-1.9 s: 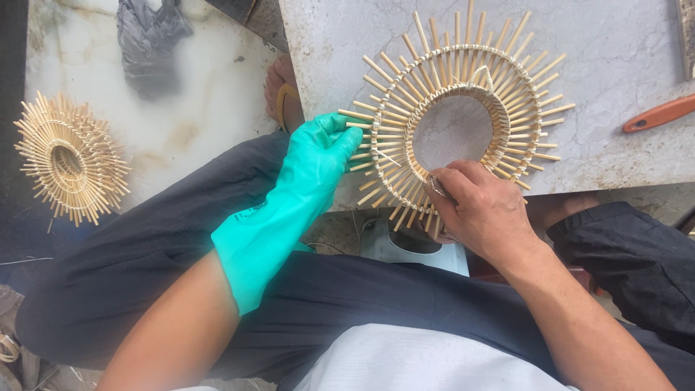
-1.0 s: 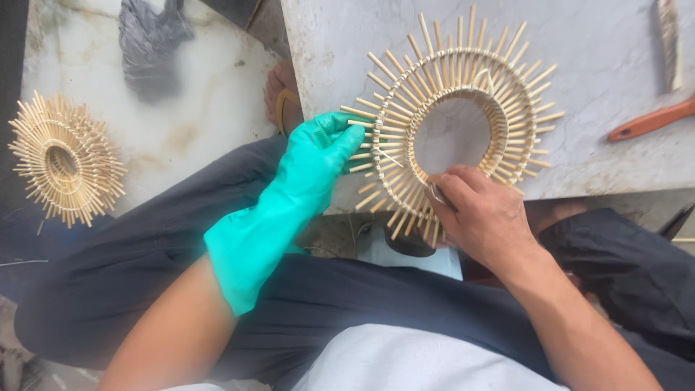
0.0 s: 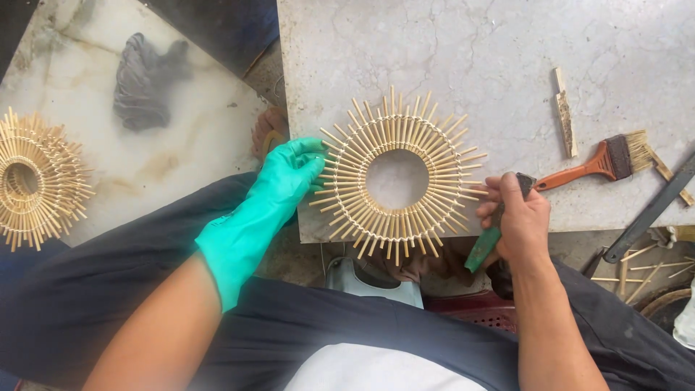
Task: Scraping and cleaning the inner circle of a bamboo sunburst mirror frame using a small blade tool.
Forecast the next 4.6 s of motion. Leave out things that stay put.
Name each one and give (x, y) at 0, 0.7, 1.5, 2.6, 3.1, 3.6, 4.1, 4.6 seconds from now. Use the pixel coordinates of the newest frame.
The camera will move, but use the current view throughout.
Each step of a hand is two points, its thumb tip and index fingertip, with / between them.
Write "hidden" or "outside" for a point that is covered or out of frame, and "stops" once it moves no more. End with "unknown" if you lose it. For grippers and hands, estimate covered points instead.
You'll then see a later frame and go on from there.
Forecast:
bamboo sunburst mirror frame: (396, 178) (398, 184) (406, 187) (406, 185) (409, 152) stops
green-handled scraper blade: (498, 223) (471, 218) (444, 247) hidden (525, 176) stops
left hand: (323, 163)/(327, 149) (334, 167)/(314, 128) (399, 163)/(405, 108) (399, 216)/(398, 163) (380, 203)/(386, 175) (383, 194)/(392, 177) (391, 207)/(398, 190) (393, 204)/(411, 186)
right hand: (507, 176)/(490, 185) (453, 208)/(455, 191) (399, 230)/(410, 223) (460, 193)/(470, 175) (479, 219)/(483, 216) (443, 224)/(430, 231) (432, 231)/(420, 236) (433, 229)/(421, 232)

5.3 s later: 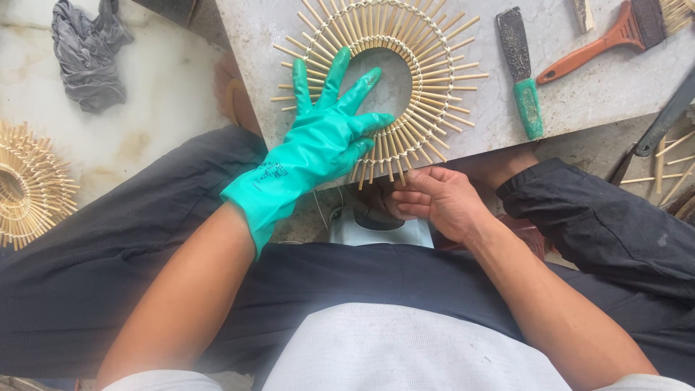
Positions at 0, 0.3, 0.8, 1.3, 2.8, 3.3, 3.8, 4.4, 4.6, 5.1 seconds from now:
bamboo sunburst mirror frame: (379, 81) (375, 88) (383, 74) (383, 75) (394, 82) (392, 78) (390, 83) (390, 82) (392, 82) (389, 89)
left hand: (365, 146)/(389, 122) (353, 147)/(374, 132) (371, 137)/(386, 117) (370, 138)/(390, 120) (368, 135)/(386, 121) (385, 143)/(396, 119) (378, 142)/(392, 123) (377, 138)/(394, 123) (379, 140)/(395, 124) (378, 152)/(387, 129)
right hand: (413, 172)/(405, 178) (415, 170)/(406, 176) (405, 179)/(400, 178) (402, 178)/(398, 182) (402, 177)/(396, 176) (398, 178)/(394, 177) (404, 175)/(397, 176) (408, 178)/(402, 179) (403, 182)/(399, 180) (404, 182)/(402, 179)

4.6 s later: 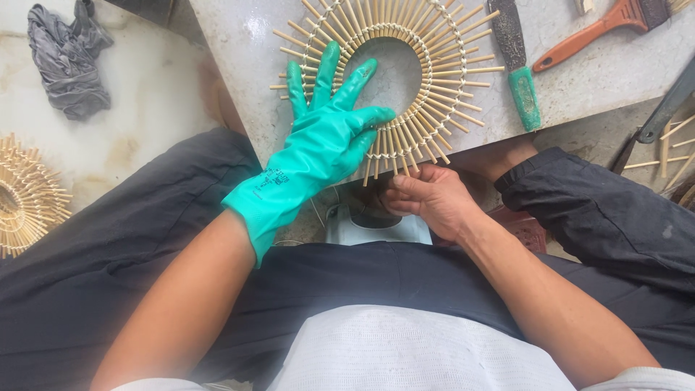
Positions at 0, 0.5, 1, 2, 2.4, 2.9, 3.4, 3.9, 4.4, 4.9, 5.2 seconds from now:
left hand: (373, 137)/(389, 119) (372, 150)/(381, 126) (383, 150)/(389, 120) (380, 149)/(389, 123) (373, 150)/(389, 123) (373, 146)/(385, 120) (374, 145)/(384, 122) (376, 146)/(384, 123) (380, 147)/(389, 121) stops
right hand: (400, 179)/(396, 177) (402, 179)/(399, 175) (404, 180)/(403, 175) (419, 163)/(403, 170) (416, 165)/(408, 172) (401, 180)/(398, 182) (400, 179)/(398, 181) (399, 178)/(394, 182) (403, 178)/(399, 182) stops

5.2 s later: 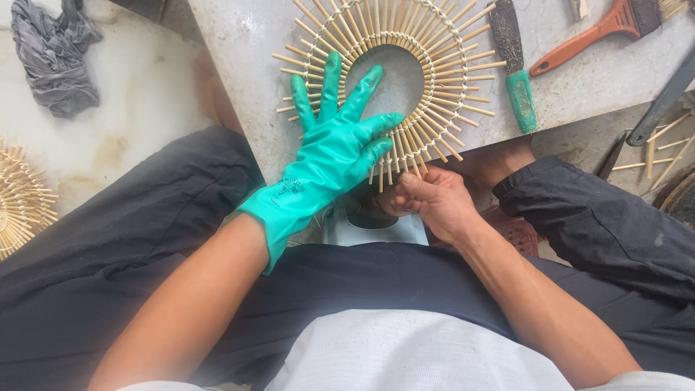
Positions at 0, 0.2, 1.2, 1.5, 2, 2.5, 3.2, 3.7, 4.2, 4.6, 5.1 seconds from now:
bamboo sunburst mirror frame: (387, 79) (387, 83) (378, 84) (378, 87) (379, 84) (370, 96) (367, 86) (324, 40) (337, 55) (337, 60) (349, 78)
green-handled scraper blade: (515, 66) (515, 66) (515, 66) (515, 66) (515, 66) (515, 66) (515, 66) (515, 66) (500, 52) outside (343, 17)
left hand: (385, 148)/(396, 119) (384, 148)/(394, 121) (380, 148)/(393, 119) (375, 152)/(389, 125) (373, 149)/(373, 129) (368, 93)/(361, 13) (332, 157)/(334, 89) (288, 78)/(286, 38) (302, 116)/(299, 75) (321, 75)/outside (334, 77)/outside
right hand: (409, 177)/(405, 181) (405, 180)/(400, 182) (413, 172)/(406, 178) (411, 174)/(403, 182) (423, 190)/(426, 200) (598, 114)/(623, 89) (465, 25)/(476, 5) (429, 53)/(434, 74) (512, 84)/(544, 57) (410, 75)/(380, 59) (370, 77)/(376, 91)

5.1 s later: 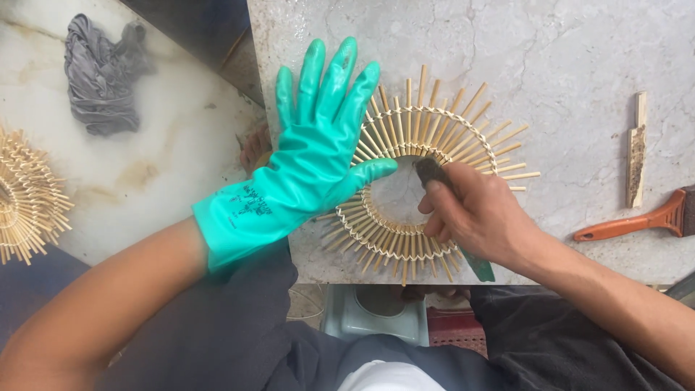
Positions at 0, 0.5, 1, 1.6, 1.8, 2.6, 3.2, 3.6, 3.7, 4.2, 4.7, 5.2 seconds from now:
green-handled scraper blade: (454, 217) (438, 213) (443, 215) (445, 219) (442, 217) (455, 226) (461, 222) (454, 217) (453, 225) (455, 223) (444, 216) (443, 217)
left hand: (390, 171)/(370, 68) (390, 174)/(382, 73) (388, 173)/(377, 71) (385, 184)/(351, 65) (388, 179)/(367, 68) (386, 180)/(363, 70) (389, 183)/(368, 70) (389, 181)/(382, 81) stops
right hand: (429, 190)/(428, 199) (420, 177)/(423, 198) (420, 177)/(421, 198) (424, 184)/(427, 201) (422, 183)/(423, 202) (428, 180)/(428, 201) (431, 180)/(430, 202) (425, 178)/(426, 201) stops

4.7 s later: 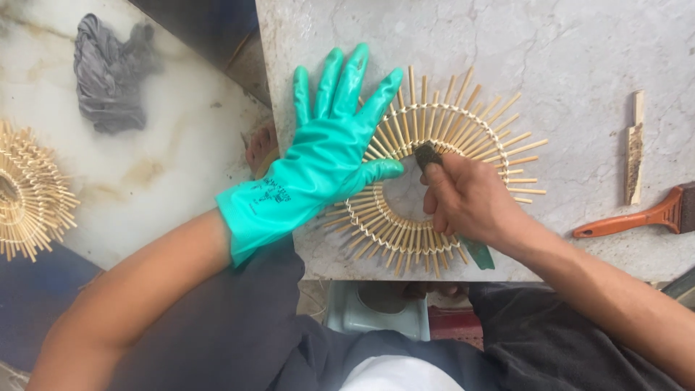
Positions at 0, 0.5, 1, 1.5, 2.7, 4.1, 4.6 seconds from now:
left hand: (396, 176)/(394, 78) (396, 178)/(391, 78) (395, 175)/(391, 75) (395, 174)/(390, 76) (393, 172)/(378, 75) (395, 171)/(385, 64) (395, 169)/(385, 77)

